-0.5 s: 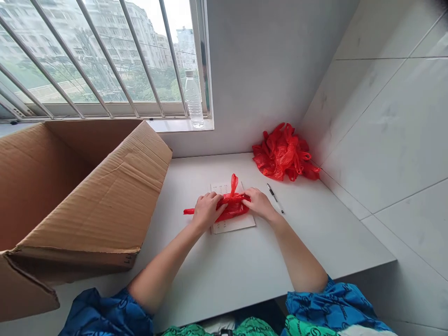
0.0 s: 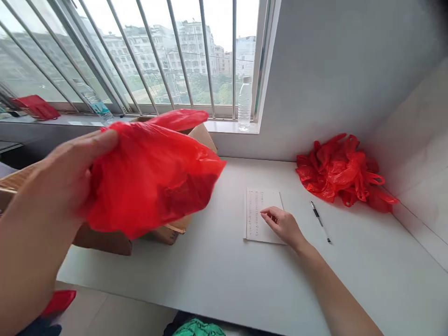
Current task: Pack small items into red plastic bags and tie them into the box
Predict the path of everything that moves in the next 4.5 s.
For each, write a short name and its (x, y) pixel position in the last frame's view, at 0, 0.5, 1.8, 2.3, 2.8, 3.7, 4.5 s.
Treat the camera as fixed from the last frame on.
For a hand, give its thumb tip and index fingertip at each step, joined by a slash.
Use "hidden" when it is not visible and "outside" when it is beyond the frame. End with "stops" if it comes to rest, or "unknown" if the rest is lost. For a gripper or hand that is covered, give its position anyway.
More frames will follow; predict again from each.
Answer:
red plastic bag: (154, 175) (115, 174) hidden hidden hidden hidden hidden
red plastic bag: hidden hidden hidden hidden (338, 172) (261, 205) (258, 214)
left hand: (147, 145)/(169, 148) (101, 151)/(106, 158) unknown
right hand: (264, 213)/(262, 217) (258, 221)/(260, 221) (257, 213)/(256, 216) (262, 208)/(259, 209) (332, 169)/(338, 163) (287, 196)/(287, 203) (274, 203)/(273, 205)

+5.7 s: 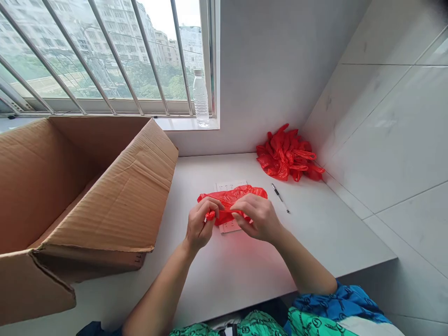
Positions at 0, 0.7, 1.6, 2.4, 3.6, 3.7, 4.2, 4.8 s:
dark red snack packet: hidden (231, 206) (238, 194) (228, 210) (235, 215) (235, 215) hidden hidden
red and gold snack packet: hidden hidden (225, 208) hidden (231, 200) (231, 199) (226, 206) (233, 195)
left hand: (214, 213)/(216, 220) (228, 214)/(222, 224) (220, 220)/(217, 199) (220, 204)/(223, 201) (219, 220)/(217, 198) (220, 215)/(219, 197) (218, 201)/(215, 203) (217, 207)/(218, 203)
right hand: (241, 210)/(238, 211) (241, 208)/(243, 191) (235, 198)/(240, 194) (233, 197)/(232, 206) (236, 197)/(233, 191) (238, 196)/(235, 189) (235, 194)/(233, 197) (241, 190)/(238, 190)

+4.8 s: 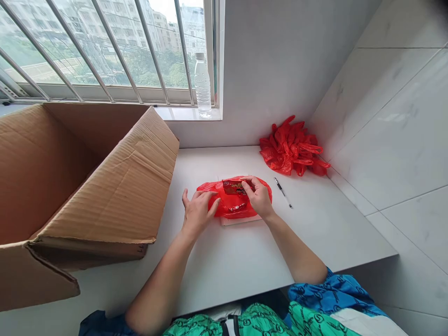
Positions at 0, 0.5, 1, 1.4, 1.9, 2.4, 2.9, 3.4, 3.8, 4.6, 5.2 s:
red packet with white dots: hidden (234, 201) (229, 195) (228, 192) (228, 193) (229, 195) (229, 198) (233, 199) (234, 198) (233, 199) hidden
small red wrapped candy: hidden hidden hidden hidden hidden hidden hidden hidden hidden (244, 190) (230, 195)
left hand: (218, 200)/(219, 195) (220, 210)/(220, 188) (224, 198)/(225, 192) (223, 198)/(221, 186) (226, 198)/(225, 189) (227, 200)/(224, 186) (222, 201)/(222, 194) (224, 207)/(227, 202) (224, 208)/(227, 202) (224, 207)/(228, 201) (224, 199)/(225, 200)
right hand: (243, 183)/(239, 183) (240, 203)/(234, 199) (237, 197)/(231, 198) (235, 195)/(232, 182) (232, 194)/(232, 196) (236, 189)/(233, 196) (247, 188)/(241, 190) (249, 197)/(244, 183) (247, 191)/(248, 191) (241, 188)/(241, 195) (237, 190)/(232, 197)

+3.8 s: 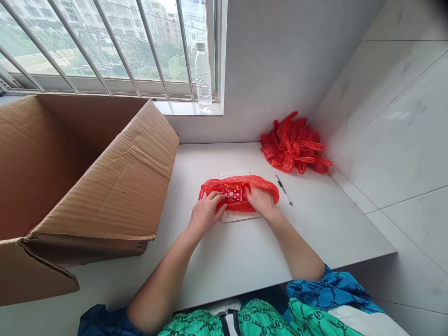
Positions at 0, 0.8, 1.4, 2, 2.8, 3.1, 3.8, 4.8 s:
small red wrapped candy: hidden (245, 187) (231, 192) (230, 193) hidden hidden hidden hidden
left hand: (224, 204)/(227, 198) (224, 204)/(228, 198) (224, 196)/(226, 196) (218, 190)/(220, 194) (211, 207)/(201, 215) (209, 212)/(202, 214) (202, 204)/(189, 198) (194, 152)/(184, 150)
right hand: (247, 188)/(248, 188) (242, 185)/(241, 192) (238, 187)/(233, 193) (239, 186)/(239, 198) (258, 192)/(260, 188) (260, 192)/(259, 191) (263, 179)/(270, 181) (303, 140)/(289, 146)

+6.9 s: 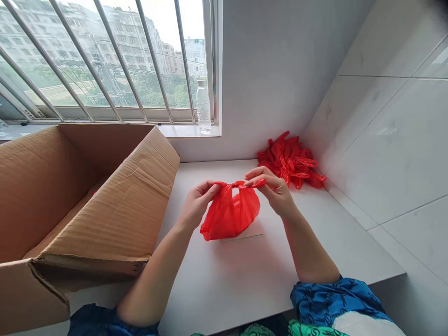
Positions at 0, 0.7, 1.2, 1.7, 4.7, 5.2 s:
red plastic bag: (230, 212) (224, 211) (231, 213) (232, 214) hidden (35, 239)
left hand: (221, 186)/(225, 189) (204, 191)/(201, 187) (223, 213)/(227, 202) (228, 219)/(227, 200) unknown
right hand: (254, 184)/(245, 188) (262, 192)/(258, 183) (227, 212)/(224, 197) (227, 213)/(225, 198) (221, 256)/(219, 257) (220, 243)/(220, 244)

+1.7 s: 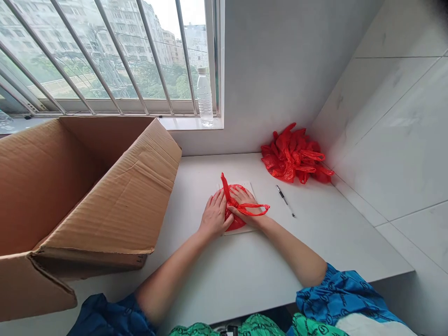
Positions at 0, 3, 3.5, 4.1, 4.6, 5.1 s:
red plastic bag: (234, 208) hidden (30, 233) stops
right hand: (229, 207)/(227, 192) (223, 249)/(221, 250) (222, 237)/(222, 238) (287, 157)/(293, 149) (286, 161)/(290, 160) (286, 133)/(279, 134)

